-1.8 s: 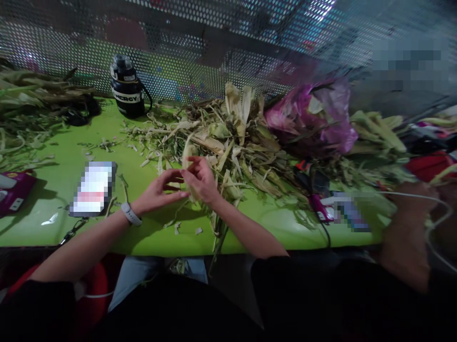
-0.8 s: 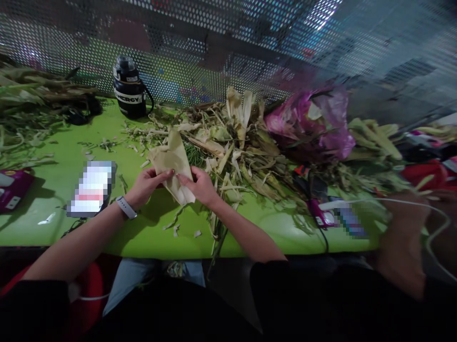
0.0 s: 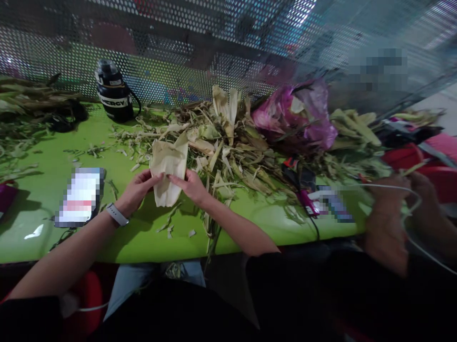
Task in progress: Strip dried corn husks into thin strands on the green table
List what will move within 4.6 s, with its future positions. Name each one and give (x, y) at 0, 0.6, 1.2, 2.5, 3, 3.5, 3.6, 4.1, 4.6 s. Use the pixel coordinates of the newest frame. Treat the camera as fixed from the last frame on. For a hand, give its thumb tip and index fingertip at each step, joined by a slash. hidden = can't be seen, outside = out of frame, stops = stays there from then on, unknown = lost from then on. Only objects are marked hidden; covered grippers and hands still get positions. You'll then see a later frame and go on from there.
pale dried corn husk: (169, 169) (169, 173) (167, 178) (170, 181) (170, 181) (171, 181) (171, 183) (151, 168) (131, 152)
long pale corn husk strip: hidden hidden hidden hidden hidden hidden hidden (192, 160) (213, 158)
left hand: (162, 175)/(163, 174) (165, 184)/(167, 182) (165, 189)/(166, 189) (163, 194)/(165, 194) (163, 195)/(163, 195) (163, 192)/(164, 194) (163, 192)/(164, 194) (133, 172)/(137, 167) (141, 162)/(141, 162)
right hand: (166, 178)/(166, 175) (167, 179)/(166, 180) (167, 191)/(163, 187) (166, 193)/(162, 188) (168, 194)/(165, 192) (169, 192)/(167, 191) (170, 193)/(170, 192) (203, 160)/(205, 160) (204, 165)/(211, 165)

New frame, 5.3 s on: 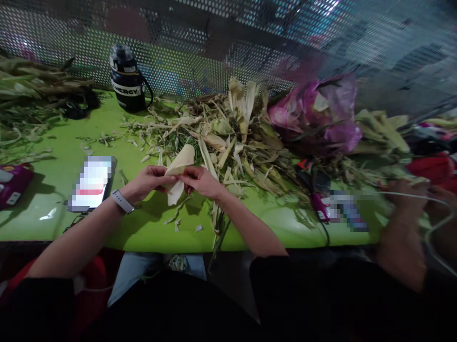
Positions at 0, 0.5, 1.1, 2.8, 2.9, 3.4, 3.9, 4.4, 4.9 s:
pale dried corn husk: (179, 172) (180, 176) (179, 178) (157, 151) (162, 158) (173, 177) (156, 175) hidden hidden
long pale corn husk strip: (208, 160) (208, 160) (208, 160) (208, 160) (208, 160) (208, 160) (210, 166) (176, 164) (182, 174)
left hand: (178, 179)/(177, 179) (174, 180)/(174, 182) (176, 186)/(174, 187) (158, 162)/(154, 165) (165, 168)/(162, 170) (175, 192)/(179, 185) (169, 173)/(161, 169) (184, 180)/(182, 177) (182, 184)/(179, 186)
right hand: (174, 179)/(180, 183) (177, 183)/(174, 179) (175, 185)/(174, 187) (226, 150)/(229, 157) (208, 167)/(210, 170) (173, 183)/(180, 175) (216, 173)/(221, 178) (182, 183)/(186, 185) (181, 182)/(178, 180)

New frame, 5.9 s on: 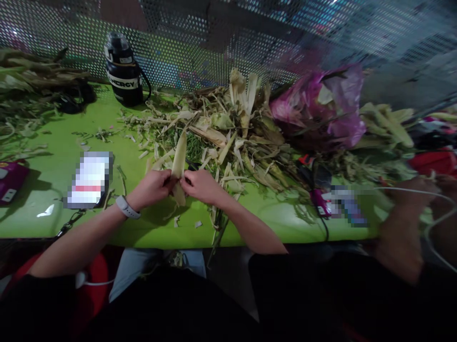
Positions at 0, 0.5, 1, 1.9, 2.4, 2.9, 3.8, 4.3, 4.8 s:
long pale corn husk strip: (179, 168) (176, 173) (178, 178) (179, 161) (256, 136) (182, 176) (188, 169) (206, 154) (207, 152)
left hand: (175, 182)/(170, 188) (179, 183)/(176, 187) (179, 186)/(175, 193) (177, 179)/(176, 180) (115, 129)/(124, 132) (183, 179)/(178, 186) (185, 185)/(188, 181) (183, 178)/(183, 182) (184, 175)/(177, 182)
right hand: (181, 180)/(184, 185) (178, 182)/(179, 186) (178, 187)/(180, 186) (191, 169)/(192, 171) (246, 141)/(246, 145) (176, 181)/(180, 170) (183, 162)/(190, 162) (189, 156)/(194, 160) (184, 160)/(190, 166)

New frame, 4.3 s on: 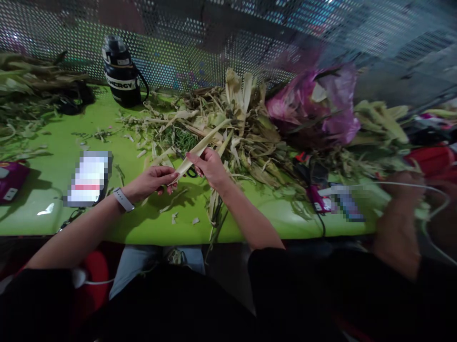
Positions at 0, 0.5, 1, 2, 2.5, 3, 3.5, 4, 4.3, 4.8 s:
pale dried corn husk: hidden hidden (149, 175) (175, 153) (188, 156) (190, 153) (196, 148) (177, 164) stops
long pale corn husk strip: (199, 150) (199, 147) (208, 144) (195, 148) (192, 153) (193, 150) (200, 144) (180, 161) (177, 164) (176, 165)
left hand: (180, 176)/(180, 180) (181, 173)/(175, 179) (149, 177)/(143, 175) (174, 176)/(165, 176) (179, 182)/(172, 175) (180, 181)/(171, 182) (148, 174)/(143, 170) (171, 172)/(165, 172) (172, 172)/(164, 168) (174, 171)/(166, 165)
right hand: (185, 154)/(191, 158) (180, 158)/(187, 164) (197, 145)/(201, 153) (177, 162)/(185, 165) (177, 166)/(184, 168) (173, 170)/(177, 168) (183, 158)/(189, 161) (171, 176)/(173, 173) (170, 186)/(172, 181) (172, 186)/(171, 184)

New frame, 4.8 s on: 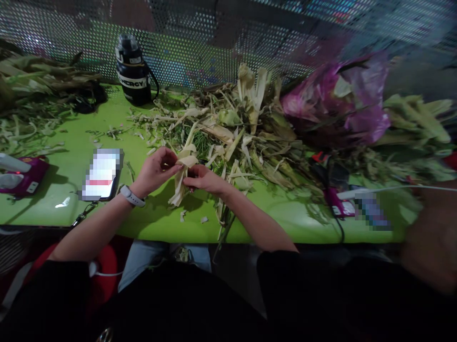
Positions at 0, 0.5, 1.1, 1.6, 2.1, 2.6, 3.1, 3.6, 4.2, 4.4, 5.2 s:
pale dried corn husk: (185, 163) (196, 154) (210, 155) (213, 158) (192, 143) (193, 150) (194, 147) (194, 151) (194, 164) (191, 165) (175, 163)
long pale corn husk strip: (186, 162) (198, 152) (211, 154) (214, 157) (194, 142) (194, 149) (196, 146) (196, 150) (194, 164) (191, 165) (175, 163)
left hand: (183, 168)/(176, 162) (185, 163)/(183, 165) (191, 173)/(188, 181) (191, 177)/(188, 181) (178, 162)/(182, 165) (180, 165)/(183, 167) (177, 165)/(179, 167) (180, 167)/(183, 164) (184, 169)/(179, 179) (182, 170)/(182, 174) (158, 142)/(152, 146)
right hand: (181, 183)/(180, 181) (183, 170)/(184, 169) (187, 160)/(187, 163) (193, 158)/(192, 162) (204, 144)/(218, 132) (196, 154)/(195, 147) (198, 152)/(198, 153) (199, 158)/(198, 160) (206, 160)/(206, 163) (199, 162)/(199, 147) (190, 176)/(193, 185)

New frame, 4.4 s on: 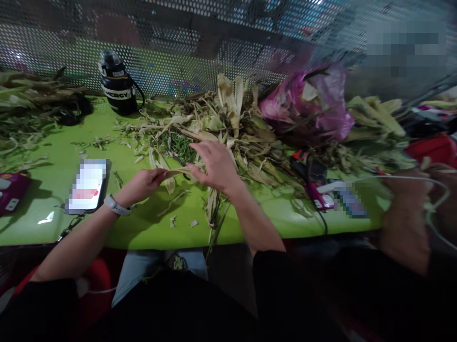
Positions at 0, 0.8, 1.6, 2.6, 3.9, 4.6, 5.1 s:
pale dried corn husk: (177, 172) (161, 171) (156, 145) (150, 132) (156, 127) (157, 136) (156, 137)
long pale corn husk strip: (177, 172) (161, 171) (155, 141) (150, 127) (157, 124) (158, 133) (157, 135)
left hand: (169, 176)/(169, 181) (143, 152)/(138, 155) (170, 167)/(175, 174) (162, 164)/(162, 173) (153, 154)/(151, 160) stops
right hand: (185, 168)/(184, 154) (176, 182)/(180, 191) (166, 174)/(168, 184) (175, 167)/(174, 174) (199, 151)/(197, 150) (204, 148)/(205, 150) (214, 119)/(213, 116)

